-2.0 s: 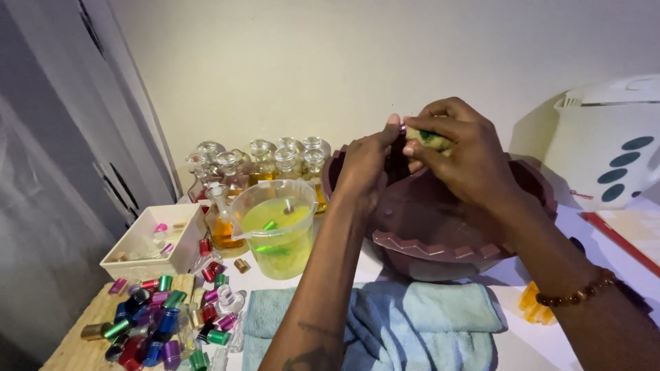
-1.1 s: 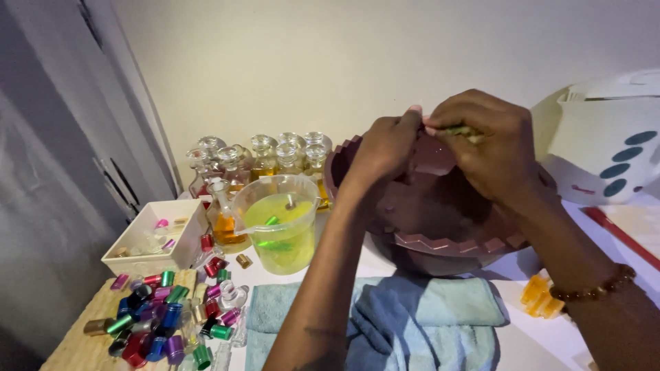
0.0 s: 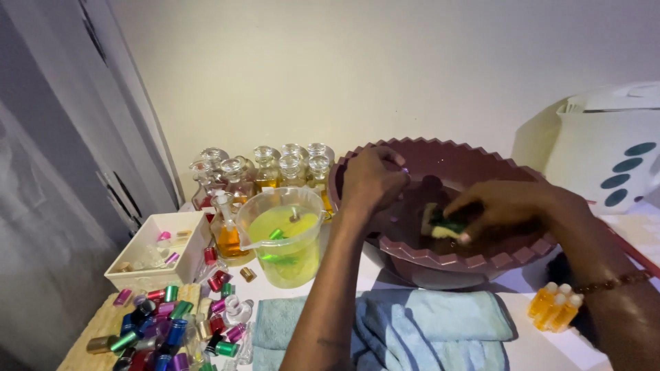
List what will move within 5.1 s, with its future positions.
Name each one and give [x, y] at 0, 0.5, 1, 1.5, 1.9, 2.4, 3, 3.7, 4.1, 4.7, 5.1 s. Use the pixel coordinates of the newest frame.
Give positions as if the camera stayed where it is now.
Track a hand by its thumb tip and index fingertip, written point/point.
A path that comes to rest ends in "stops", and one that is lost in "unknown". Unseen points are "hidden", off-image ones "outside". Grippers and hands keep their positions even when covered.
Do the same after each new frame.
yellow and green sponge: [443, 225] [438, 235] [420, 149] [410, 161] [416, 157] [412, 154] [423, 146] [434, 155] [429, 146] [426, 144] [425, 154]
small metallic purple bottle cap: [404, 170] [407, 173] [399, 161] hidden hidden hidden hidden hidden hidden [395, 143] [405, 145]
left hand: [395, 181]/[406, 169] [408, 185]/[403, 170] [400, 165]/[393, 165] [402, 163]/[407, 167] [410, 162]/[413, 170] [418, 164]/[417, 150] [421, 171]/[420, 156] [437, 174]/[440, 160] [423, 161]/[430, 149] [406, 146]/[395, 149] [411, 148]/[412, 160]
right hand: [464, 238]/[441, 216] [446, 244]/[447, 235] [427, 144]/[415, 136] [418, 158]/[406, 136] [425, 153]/[432, 172] [422, 166]/[405, 149] [424, 147]/[421, 162] [438, 137]/[442, 170] [428, 153]/[422, 156] [424, 144]/[425, 149] [411, 166]/[417, 159]

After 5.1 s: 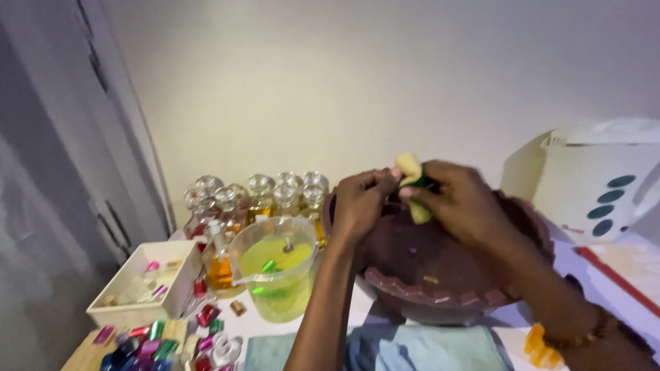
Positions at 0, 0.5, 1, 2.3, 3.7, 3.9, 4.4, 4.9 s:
yellow and green sponge: [414, 183] [426, 184] [425, 185] [394, 176] [419, 173] [399, 187] [434, 165] [466, 235]
small metallic purple bottle cap: [395, 175] hidden hidden hidden [395, 181] [396, 183] [398, 187] [388, 188]
left hand: [400, 178]/[402, 189] [432, 192]/[434, 180] [423, 200]/[417, 189] [379, 186]/[389, 189] [396, 183]/[396, 188] [391, 189]/[398, 192] [399, 181]/[399, 190] [399, 196]/[393, 182]
right hand: [401, 196]/[406, 188] [428, 162]/[424, 190] [425, 173]/[417, 189] [391, 183]/[389, 171] [430, 177]/[418, 180] [399, 195]/[394, 181] [429, 162]/[426, 162] [472, 237]/[450, 238]

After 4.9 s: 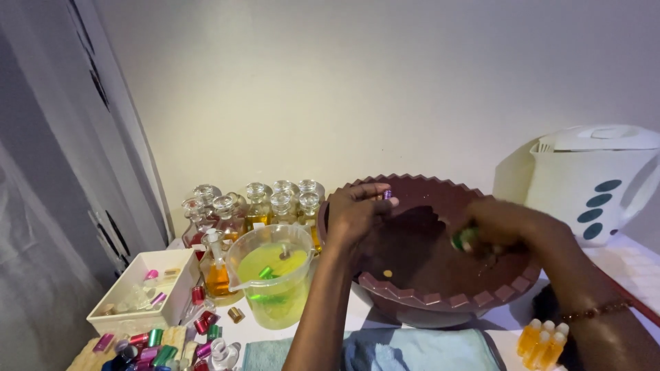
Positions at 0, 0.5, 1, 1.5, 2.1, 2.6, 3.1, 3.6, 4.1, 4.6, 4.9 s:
yellow and green sponge: [464, 239] [434, 219] [422, 194] [424, 196] [421, 205] [420, 197] [427, 195] [443, 188] [434, 191] [437, 206] [441, 203]
small metallic purple bottle cap: [387, 194] [386, 201] [378, 203] hidden hidden [376, 199] [395, 202] [404, 197] [405, 193] [401, 196] [409, 196]
left hand: [397, 202]/[391, 188] [402, 202]/[406, 203] [411, 201]/[401, 208] [401, 200]/[398, 208] [401, 200]/[399, 208] [404, 195]/[405, 206] [402, 208]/[404, 188] [418, 204]/[403, 201] [410, 194]/[408, 204] [400, 198]/[404, 204] [408, 206]/[412, 192]
right hand: [470, 241]/[449, 242] [433, 206]/[411, 202] [411, 192]/[406, 164] [418, 204]/[407, 169] [409, 212]/[399, 198] [405, 214]/[397, 193] [411, 203]/[403, 196] [420, 194]/[414, 184] [415, 188]/[408, 182] [410, 200]/[406, 200] [420, 194]/[420, 187]

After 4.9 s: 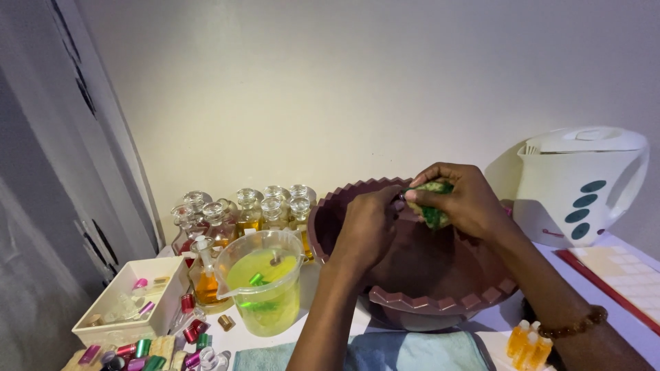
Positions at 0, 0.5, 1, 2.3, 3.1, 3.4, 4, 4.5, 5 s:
yellow and green sponge: [432, 203] [431, 206] [432, 189] [428, 199] [417, 191] [423, 193] [431, 205] [422, 191] [425, 203]
small metallic purple bottle cap: [401, 197] [403, 192] hidden hidden hidden [393, 190] [399, 182] [395, 179] [394, 185]
left hand: [400, 207]/[404, 193] [396, 201]/[406, 187] [405, 189]/[403, 201] [406, 181]/[414, 210] [385, 174]/[394, 209] [397, 172]/[412, 199] [393, 175]/[408, 187] [391, 171]/[408, 187] [401, 182]/[397, 189]
right hand: [412, 194]/[411, 188] [404, 184]/[411, 189] [406, 193]/[403, 184] [402, 199]/[402, 192] [401, 193]/[398, 187] [403, 195]/[396, 192] [409, 184]/[415, 181] [410, 187]/[400, 175] [403, 190]/[398, 187]

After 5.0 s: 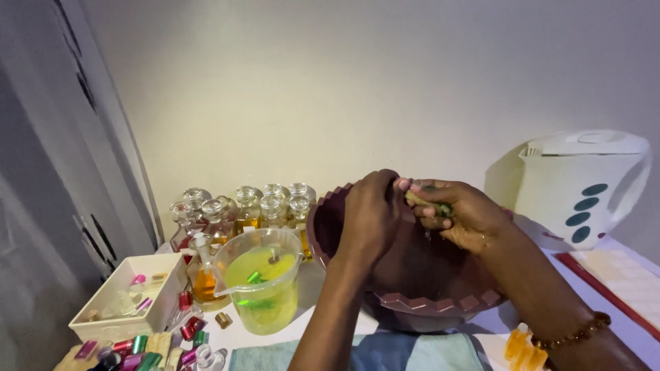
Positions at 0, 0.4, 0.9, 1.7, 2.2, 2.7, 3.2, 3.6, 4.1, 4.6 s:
yellow and green sponge: [428, 202] [418, 196] [418, 198] [429, 240] [405, 200] [382, 204] [390, 194] [392, 198] [433, 268] [406, 200]
small metallic purple bottle cap: [397, 183] [392, 192] [388, 206] [384, 225] hidden hidden hidden hidden [378, 208] [383, 208]
left hand: [404, 181]/[400, 187] [387, 182]/[397, 214] [388, 195]/[379, 197] [387, 236]/[385, 225] [379, 214]/[381, 220] [380, 199]/[378, 190] [378, 213]/[390, 205] [389, 215]/[388, 209] [371, 217]/[374, 213] [378, 216]/[380, 225]
right hand: [406, 189]/[401, 186] [399, 198]/[393, 193] [406, 198]/[405, 190] [450, 251]/[433, 233] [402, 194]/[398, 181] [389, 200]/[378, 184] [394, 184]/[384, 198] [396, 200]/[385, 202] [450, 284]/[441, 268] [399, 192]/[395, 185]

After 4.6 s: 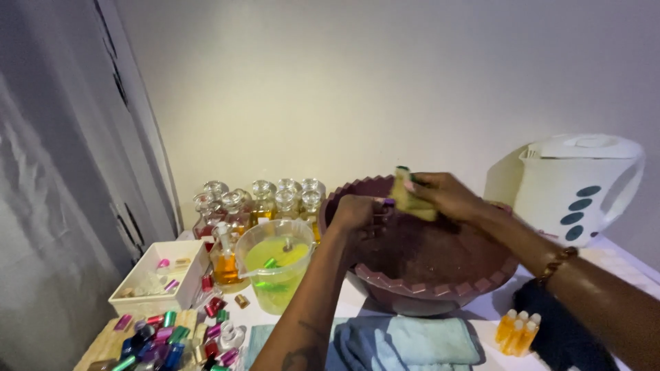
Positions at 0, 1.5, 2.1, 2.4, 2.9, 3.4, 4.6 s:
yellow and green sponge: [410, 196] [387, 199] [424, 269] [426, 242] [390, 207] [386, 204] [388, 200]
left hand: [384, 210]/[385, 219] [381, 195]/[381, 196] [373, 188]/[376, 199] [375, 189]/[378, 204] [379, 194]/[376, 198] [371, 199]/[363, 198] [378, 202]/[382, 200]
right hand: [404, 188]/[400, 181] [384, 195]/[385, 194] [435, 275]/[430, 269] [416, 238]/[406, 227] [378, 203]/[369, 196] [380, 203]/[384, 192] [387, 191]/[383, 193]

